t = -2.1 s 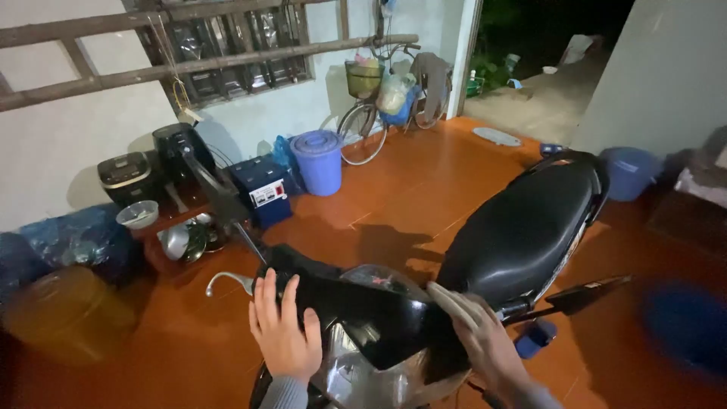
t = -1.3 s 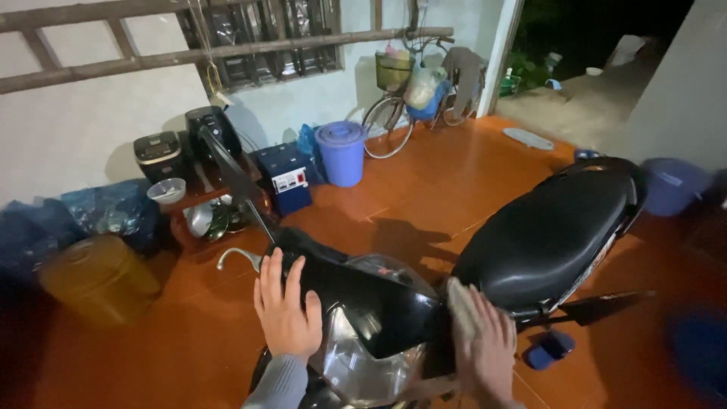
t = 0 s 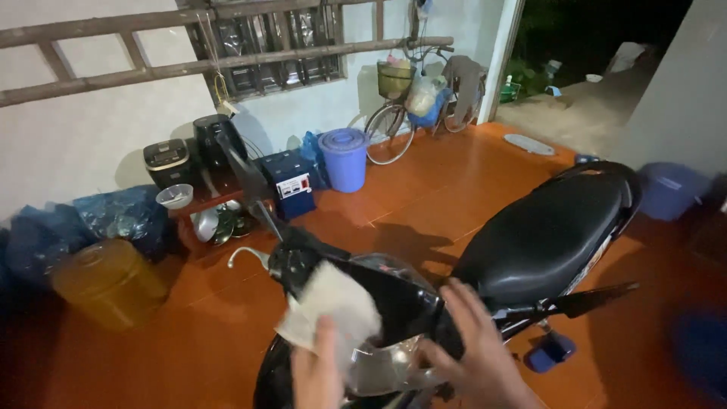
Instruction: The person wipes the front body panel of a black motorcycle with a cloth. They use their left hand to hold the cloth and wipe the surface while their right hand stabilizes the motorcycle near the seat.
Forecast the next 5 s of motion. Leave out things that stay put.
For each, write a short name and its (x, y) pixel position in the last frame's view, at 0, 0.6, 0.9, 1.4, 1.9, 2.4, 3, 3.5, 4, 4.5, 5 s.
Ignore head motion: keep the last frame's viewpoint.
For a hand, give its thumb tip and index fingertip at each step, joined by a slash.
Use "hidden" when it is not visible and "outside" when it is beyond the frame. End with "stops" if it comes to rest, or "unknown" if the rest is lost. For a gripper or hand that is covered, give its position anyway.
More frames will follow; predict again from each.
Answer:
beige cleaning cloth: (329, 309) (394, 312) (390, 294) (421, 313) (407, 293) (405, 288) (365, 284) (393, 315) (241, 263) (308, 273) (317, 273)
left hand: (324, 319)/(325, 320) (420, 350)/(436, 302) (411, 315)/(427, 280) (452, 360)/(459, 305) (425, 295)/(422, 299) (438, 289)/(419, 291) (387, 307)/(393, 266) (408, 341)/(431, 313) (256, 267)/(271, 232) (339, 275)/(335, 248) (350, 274)/(345, 244)
right hand: (422, 342)/(443, 286) (419, 369)/(448, 289) (413, 368)/(444, 295) (423, 357)/(446, 292) (415, 368)/(454, 290) stops

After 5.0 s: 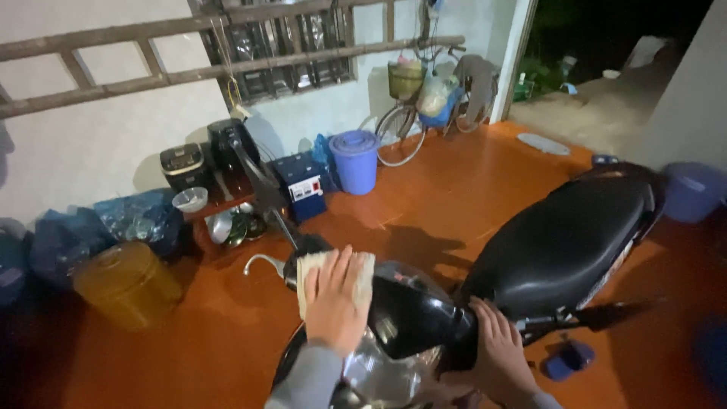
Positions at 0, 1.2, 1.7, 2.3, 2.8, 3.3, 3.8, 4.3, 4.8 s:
beige cleaning cloth: (335, 282) (389, 277) (411, 289) (391, 298) (407, 355) (276, 261) (331, 280) (336, 321) (333, 332)
left hand: (368, 283)/(362, 252) (417, 278)/(413, 303) (449, 298)/(438, 304) (431, 314)/(419, 278) (431, 380)/(443, 348) (299, 254)/(311, 228) (363, 294)/(353, 257) (361, 344)/(357, 305) (361, 351)/(352, 309)
right hand: (438, 377)/(472, 302) (442, 377)/(469, 301) (437, 374)/(470, 299) (440, 379)/(470, 304) (441, 376)/(468, 304) (440, 377)/(472, 303) (441, 376)/(467, 301) (425, 368)/(448, 296) (419, 376)/(447, 296)

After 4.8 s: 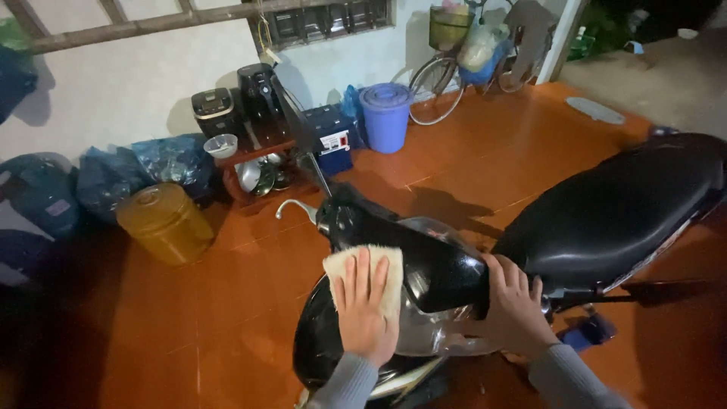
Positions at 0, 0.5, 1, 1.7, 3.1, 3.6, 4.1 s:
beige cleaning cloth: (365, 278) (433, 272) (384, 227) (363, 281) (341, 336) (394, 318) (356, 344)
left hand: (391, 300)/(385, 258) (450, 301)/(473, 271) (404, 236)/(397, 210) (392, 303)/(380, 266) (358, 336)/(358, 310) (421, 334)/(409, 293) (356, 329)/(346, 328)

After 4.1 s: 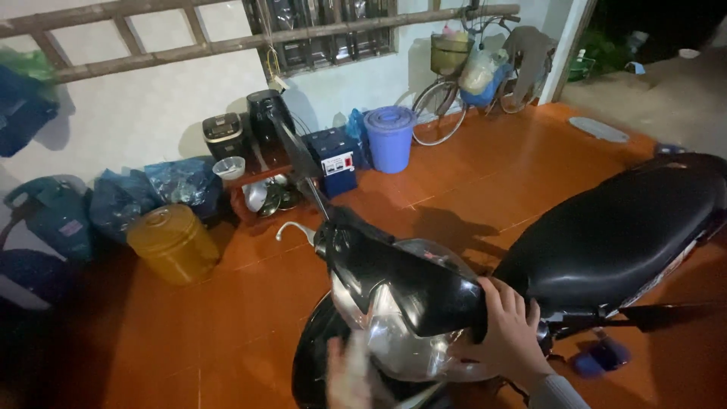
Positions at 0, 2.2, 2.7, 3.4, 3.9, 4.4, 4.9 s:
beige cleaning cloth: (357, 364) hidden (513, 366) (610, 323) (546, 313) (472, 339) (436, 285)
left hand: (356, 348)/(346, 348) (402, 321)/(409, 293) (403, 285)/(391, 251) (400, 287)/(389, 252) (402, 285)/(392, 251) (474, 339)/(455, 319) (476, 311)/(476, 261)

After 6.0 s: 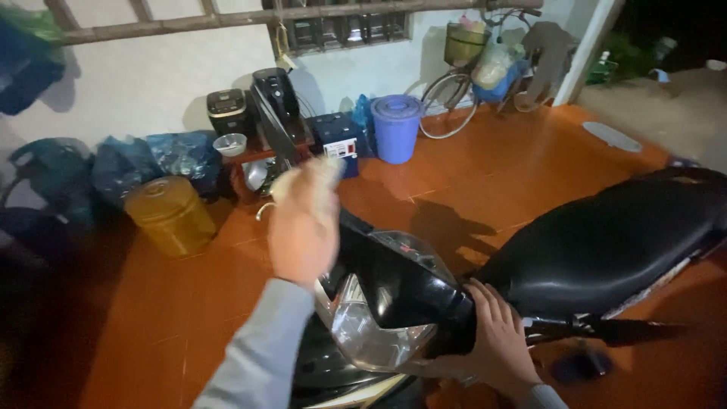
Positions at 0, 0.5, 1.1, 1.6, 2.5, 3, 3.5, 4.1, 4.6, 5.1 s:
beige cleaning cloth: (309, 185) (376, 248) (421, 307) (426, 305) (334, 292) (404, 266) (408, 253) (368, 231) (394, 269) (400, 291)
left hand: (325, 196)/(331, 174) (412, 257)/(395, 227) (451, 312)/(445, 274) (449, 315)/(454, 282) (358, 293)/(339, 263) (439, 273)/(443, 260) (446, 264)/(430, 275) (390, 243)/(403, 211) (432, 280)/(411, 244) (428, 305)/(429, 264)
right hand: (426, 360)/(464, 283) (441, 365)/(456, 281) (443, 359)/(455, 281) (449, 356)/(457, 278) (446, 357)/(462, 277) (440, 362)/(459, 280) (438, 362)/(458, 276) (437, 358)/(460, 276) (440, 359)/(458, 278) (446, 356)/(458, 277)

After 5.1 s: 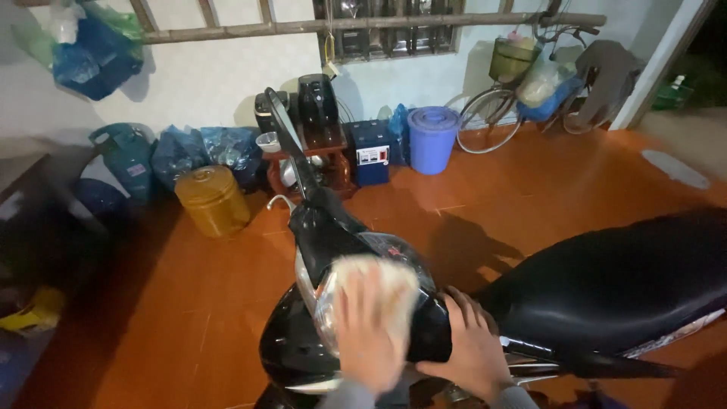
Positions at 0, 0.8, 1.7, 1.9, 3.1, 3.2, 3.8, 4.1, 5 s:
beige cleaning cloth: (373, 295) (321, 227) (312, 269) (311, 295) (330, 337) (332, 310) (341, 371) (294, 293) (432, 296)
left hand: (398, 313)/(402, 274) (342, 243)/(326, 217) (332, 277)/(304, 254) (318, 302)/(302, 282) (353, 340)/(322, 328) (361, 316)/(333, 288) (341, 379)/(330, 341) (306, 301)/(300, 277) (434, 313)/(441, 279)
right hand: (416, 366)/(440, 293) (405, 370)/(439, 294) (409, 371)/(441, 293) (410, 365)/(442, 293) (414, 365)/(445, 292) (413, 365)/(444, 291) (411, 365)/(446, 291) (412, 366)/(445, 291) (449, 342)/(440, 285)

